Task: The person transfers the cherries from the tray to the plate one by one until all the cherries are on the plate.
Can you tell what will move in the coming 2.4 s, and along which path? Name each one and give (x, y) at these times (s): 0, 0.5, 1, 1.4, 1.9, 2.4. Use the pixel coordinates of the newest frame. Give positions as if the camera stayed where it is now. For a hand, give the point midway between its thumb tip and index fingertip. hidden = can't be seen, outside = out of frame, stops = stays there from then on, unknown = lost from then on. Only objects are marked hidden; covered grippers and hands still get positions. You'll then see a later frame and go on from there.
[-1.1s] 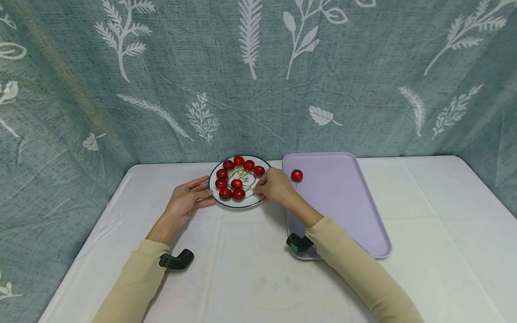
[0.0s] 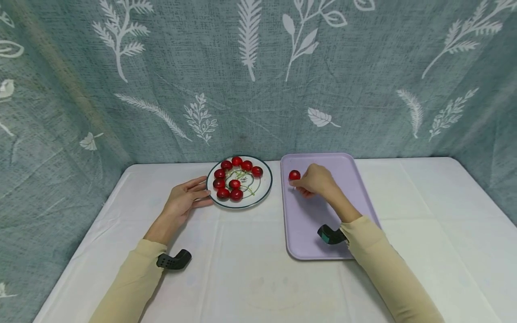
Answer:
red cherry with stem: (294, 176) (294, 176) (289, 177) (287, 174) (279, 166) hidden
right hand: (284, 187) (285, 186) (286, 187) (283, 180) (276, 171) unknown

